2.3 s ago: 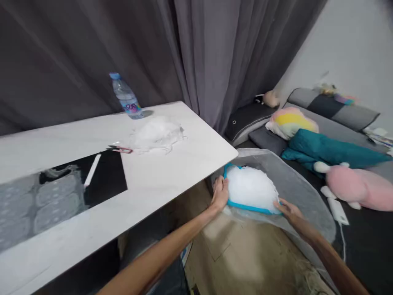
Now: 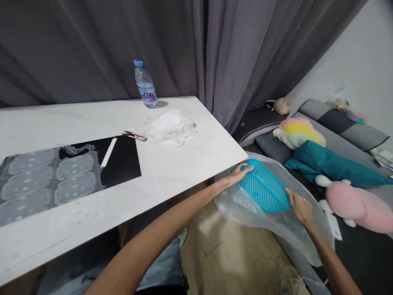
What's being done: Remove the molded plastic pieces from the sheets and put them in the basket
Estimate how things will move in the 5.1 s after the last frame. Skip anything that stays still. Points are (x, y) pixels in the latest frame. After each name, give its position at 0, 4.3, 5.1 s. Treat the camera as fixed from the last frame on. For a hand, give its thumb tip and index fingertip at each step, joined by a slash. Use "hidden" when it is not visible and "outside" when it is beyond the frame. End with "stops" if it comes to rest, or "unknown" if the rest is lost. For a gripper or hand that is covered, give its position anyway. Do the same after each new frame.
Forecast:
turquoise plastic basket: (264, 187) (52, 128) (0, 130)
translucent molded plastic piece: hidden (84, 134) (47, 175)
translucent molded plastic piece: hidden (85, 136) (57, 177)
right hand: (283, 190)/(281, 192) (83, 118)/(63, 128) (53, 159)/(20, 171)

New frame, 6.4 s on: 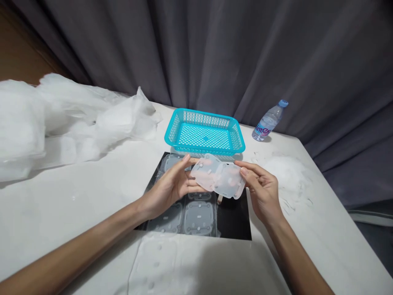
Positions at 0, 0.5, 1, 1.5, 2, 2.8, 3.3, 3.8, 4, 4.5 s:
translucent molded plastic piece: (230, 180) (214, 174) (218, 180) (228, 181) (242, 170) (224, 181) (219, 183) (220, 188) (219, 186) (222, 184)
left hand: (190, 155)/(210, 162) (201, 165)/(210, 168) (208, 176)/(213, 164) (194, 160)/(211, 163) (188, 156)/(211, 162) (203, 171)/(214, 167) (210, 182)/(208, 169) (211, 182)/(209, 170) (211, 181)/(210, 170) (204, 170)/(210, 166)
right hand: (242, 170)/(237, 164) (231, 187)/(223, 175) (221, 183)/(225, 164) (241, 171)/(234, 162) (256, 164)/(254, 155) (236, 174)/(236, 167) (256, 166)/(243, 163) (236, 176)/(233, 176) stops

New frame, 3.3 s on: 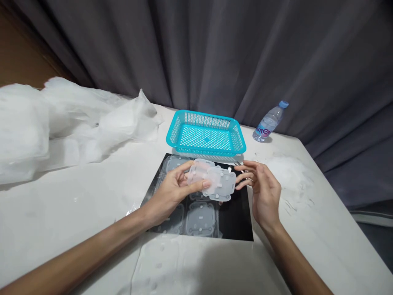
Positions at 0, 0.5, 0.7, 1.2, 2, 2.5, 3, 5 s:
translucent molded plastic piece: (201, 175) (203, 176) (204, 175) (204, 176) (185, 190) (185, 194) (187, 196) hidden
translucent molded plastic piece: (220, 184) (222, 189) (221, 186) (224, 185) (227, 191) (235, 191) (239, 179) hidden
left hand: (212, 182)/(210, 170) (212, 182)/(211, 170) (213, 182)/(212, 170) (206, 170)/(212, 167) (187, 159)/(215, 183) (188, 161)/(228, 186) (190, 163)/(229, 188) (189, 157)/(202, 162)
right hand: (258, 166)/(244, 164) (237, 176)/(235, 177) (235, 178)/(234, 178) (236, 175)/(236, 176) (241, 178)/(240, 177) (245, 177)/(245, 173) (249, 171)/(251, 167) unknown

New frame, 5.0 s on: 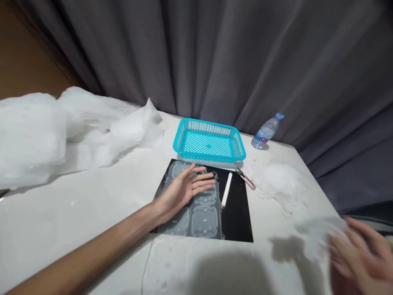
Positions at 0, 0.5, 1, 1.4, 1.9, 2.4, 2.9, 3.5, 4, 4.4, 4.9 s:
turquoise plastic basket: (209, 143) (209, 143) (209, 143) (209, 143) (208, 137) (208, 133) stops
white craft knife: (227, 189) (227, 189) (227, 189) (227, 189) (239, 196) (231, 191) (240, 204) (222, 204) (194, 191) (193, 191) (186, 197)
left hand: (197, 163)/(207, 168) (122, 184)/(132, 186) (189, 184)/(192, 181) (200, 188)/(205, 186) (195, 157)/(200, 150) (196, 185)/(194, 175) (186, 191)/(193, 173) (193, 199)/(196, 177) (193, 201)/(197, 176) (192, 199)/(198, 170) (193, 199)/(199, 170)

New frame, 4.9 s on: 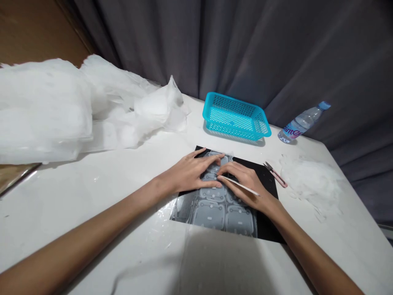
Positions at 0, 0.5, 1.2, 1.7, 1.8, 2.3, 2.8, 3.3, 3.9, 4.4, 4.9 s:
white craft knife: (240, 186) (243, 185) (240, 197) (266, 159) (274, 150) (263, 184) (246, 176) (234, 163) (256, 167) (247, 168) (286, 181)
translucent molded plastic sheet: (222, 199) (222, 199) (222, 199) (224, 197) (223, 196) (225, 201) (225, 201) (227, 200) (227, 198) (224, 209) (230, 201)
translucent molded plastic piece: (214, 165) (214, 165) (214, 165) (237, 149) (243, 145) (216, 160) (224, 177) (224, 174) (220, 169) (230, 192) (228, 176)
left hand: (222, 187)/(228, 156) (223, 188)/(227, 158) (223, 176)/(214, 155) (218, 172)/(206, 158) (217, 173)/(207, 161) (221, 152)/(220, 164) (227, 166)/(226, 176) (219, 180)/(232, 175) (232, 171)/(226, 166) (242, 195)/(236, 189) (235, 178)/(231, 175)
right hand: (221, 178)/(218, 179) (224, 178)/(222, 179) (223, 175)/(212, 167) (247, 145)/(241, 146) (256, 138)/(250, 140) (230, 179)/(219, 177) (226, 159)/(220, 158) (230, 150)/(232, 157) (232, 167)/(230, 169) (236, 158)/(232, 158) (249, 171)/(244, 165)

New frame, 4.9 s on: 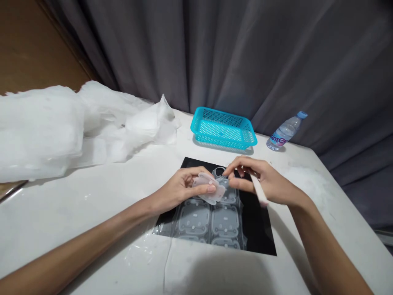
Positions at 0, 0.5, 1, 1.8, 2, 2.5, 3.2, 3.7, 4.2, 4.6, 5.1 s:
white craft knife: (258, 189) (247, 185) (246, 181) (242, 181) (242, 180) (245, 173) (270, 165) (262, 205) (255, 205) (253, 210) (254, 213)
translucent molded plastic piece: (209, 188) (210, 187) (213, 185) (214, 186) (216, 186) (216, 174) (236, 132) stops
left hand: (216, 189)/(214, 186) (217, 179)/(220, 180) (212, 172)/(223, 178) (210, 172)/(223, 179) (209, 170)/(223, 180) (209, 178)/(218, 179) (214, 214)/(222, 181) (231, 209)/(234, 185) (229, 205)/(234, 184) stops
right hand: (228, 181)/(225, 176) (224, 176)/(225, 181) (224, 174)/(226, 177) (224, 172)/(222, 175) (223, 171)/(222, 174) (227, 164)/(226, 167) (267, 147)/(244, 155) (236, 198)/(236, 199) (233, 198)/(231, 200) stops

